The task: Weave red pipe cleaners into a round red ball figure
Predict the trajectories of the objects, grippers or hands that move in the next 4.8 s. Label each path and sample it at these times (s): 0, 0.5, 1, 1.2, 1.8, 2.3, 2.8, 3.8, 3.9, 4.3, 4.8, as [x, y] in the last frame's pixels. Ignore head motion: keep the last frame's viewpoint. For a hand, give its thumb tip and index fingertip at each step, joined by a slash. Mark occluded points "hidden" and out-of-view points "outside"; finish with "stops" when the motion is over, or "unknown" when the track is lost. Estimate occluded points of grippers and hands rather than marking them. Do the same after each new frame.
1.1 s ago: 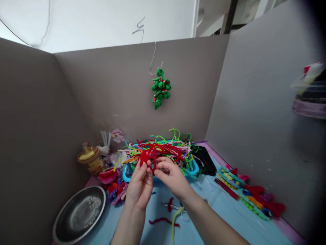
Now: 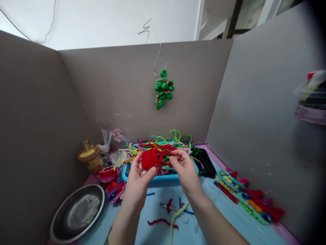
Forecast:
red woven pipe cleaner ball: [150, 160] [153, 161] [156, 164] [155, 162] [159, 164] [160, 164] [158, 163] [154, 161] stops
left hand: [156, 166]/[143, 152] [161, 170]/[155, 156] [162, 171]/[156, 157] [160, 171]/[155, 157] [160, 171]/[157, 158] [160, 169]/[158, 159] [158, 168]/[154, 159] [157, 166]/[151, 159] [157, 167]/[151, 159] [154, 165]/[149, 158] [159, 169]/[153, 158]
right hand: [171, 157]/[170, 154] [171, 160]/[170, 163] [168, 161]/[168, 164] [165, 163]/[164, 169] [158, 181]/[155, 164] [161, 174]/[158, 154] [165, 164]/[159, 163] [167, 166]/[162, 169] [166, 168]/[161, 171] [160, 177]/[159, 182] [165, 163]/[166, 162]

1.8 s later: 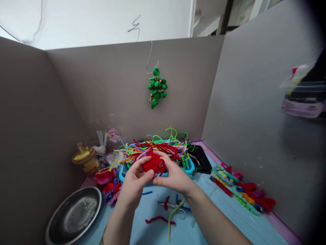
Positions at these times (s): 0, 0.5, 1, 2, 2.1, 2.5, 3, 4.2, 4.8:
red woven pipe cleaner ball: [153, 163] [155, 164] [152, 163] [149, 161] [148, 160] [147, 160] [149, 161] [147, 163] [152, 165]
left hand: [154, 170]/[151, 158] [154, 169]/[152, 159] [152, 168]/[148, 159] [151, 166]/[145, 159] [152, 167]/[146, 160] [148, 165]/[144, 159] [154, 169]/[147, 158] [155, 169]/[151, 160] [155, 169]/[152, 159]
right hand: [152, 181]/[150, 164] [155, 174]/[152, 154] [159, 163]/[154, 162] [162, 166]/[157, 168] [160, 168]/[155, 170] [155, 177]/[154, 182] [160, 162]/[161, 162] [156, 165]/[156, 166] [156, 163]/[159, 171]

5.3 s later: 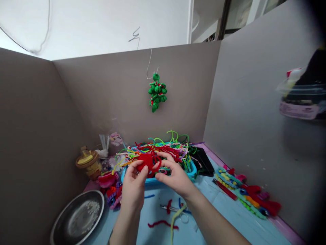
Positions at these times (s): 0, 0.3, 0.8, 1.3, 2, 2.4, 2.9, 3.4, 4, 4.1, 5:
red woven pipe cleaner ball: [147, 163] [149, 163] [152, 162] [153, 164] [158, 162] [157, 163] [158, 173] [157, 182] [154, 160] [151, 162] [156, 166]
left hand: [148, 167]/[142, 162] [151, 169]/[144, 166] [149, 167]/[147, 162] [152, 169]/[149, 165] [149, 166]/[152, 167] [146, 165]/[149, 169] [142, 167]/[148, 174] [145, 167]/[147, 175] [156, 170]/[148, 156] [152, 169]/[148, 158] [154, 172]/[152, 164]
right hand: [155, 176]/[154, 171] [155, 174]/[155, 174] [159, 165]/[159, 162] [157, 166]/[159, 169] [165, 161]/[163, 158] [164, 163]/[160, 162] [167, 168]/[163, 169] [167, 175]/[165, 178] [160, 162]/[161, 165] [158, 164]/[158, 167] [163, 161]/[164, 161]

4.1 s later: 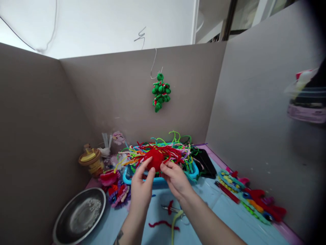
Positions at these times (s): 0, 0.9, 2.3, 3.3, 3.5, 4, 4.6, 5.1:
left hand: [155, 168]/[151, 157] [157, 171]/[155, 163] [156, 169]/[155, 164] [158, 169]/[156, 162] [160, 170]/[156, 163] [154, 167]/[150, 161] [156, 169]/[153, 163] [156, 169]/[152, 163]
right hand: [161, 163]/[161, 166] [166, 160]/[167, 160] [163, 162]/[162, 161] [162, 161]/[163, 167] [161, 162]/[161, 168] [166, 163]/[163, 163] [166, 164]/[162, 166] [159, 168]/[157, 172]

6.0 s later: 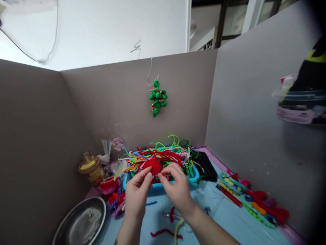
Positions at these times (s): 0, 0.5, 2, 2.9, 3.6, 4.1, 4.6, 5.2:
red woven pipe cleaner ball: [152, 167] [151, 167] [150, 167] [157, 167] [153, 167] [159, 170] [157, 166] [152, 168]
left hand: [153, 174]/[151, 168] [154, 175]/[152, 167] [150, 172]/[148, 167] [157, 176]/[146, 160] [152, 174]/[144, 163] [156, 177]/[150, 163] [159, 177]/[156, 166] [153, 177]/[154, 172]
right hand: [161, 173]/[162, 178] [164, 167]/[162, 172] [160, 175]/[160, 176] [166, 166]/[165, 170] [164, 168]/[164, 171] [167, 167]/[167, 166] [164, 165]/[163, 170] [161, 170]/[160, 176]

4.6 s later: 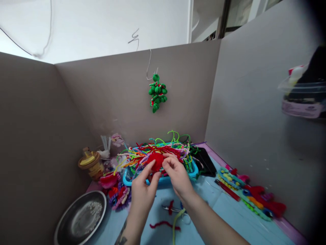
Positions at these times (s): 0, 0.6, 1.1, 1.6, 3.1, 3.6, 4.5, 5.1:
red woven pipe cleaner ball: [156, 162] [151, 163] [151, 163] [155, 163] [154, 162] [155, 163] [156, 161] [158, 169]
left hand: [158, 173]/[155, 162] [152, 172]/[153, 168] [152, 171]/[150, 166] [155, 174]/[155, 169] [154, 173]/[154, 167] [155, 172]/[153, 164] [153, 169]/[144, 157] [151, 172]/[149, 165]
right hand: [163, 161]/[162, 166] [159, 166]/[159, 172] [161, 166]/[160, 168] [162, 165]/[163, 173] [163, 165]/[162, 169] stops

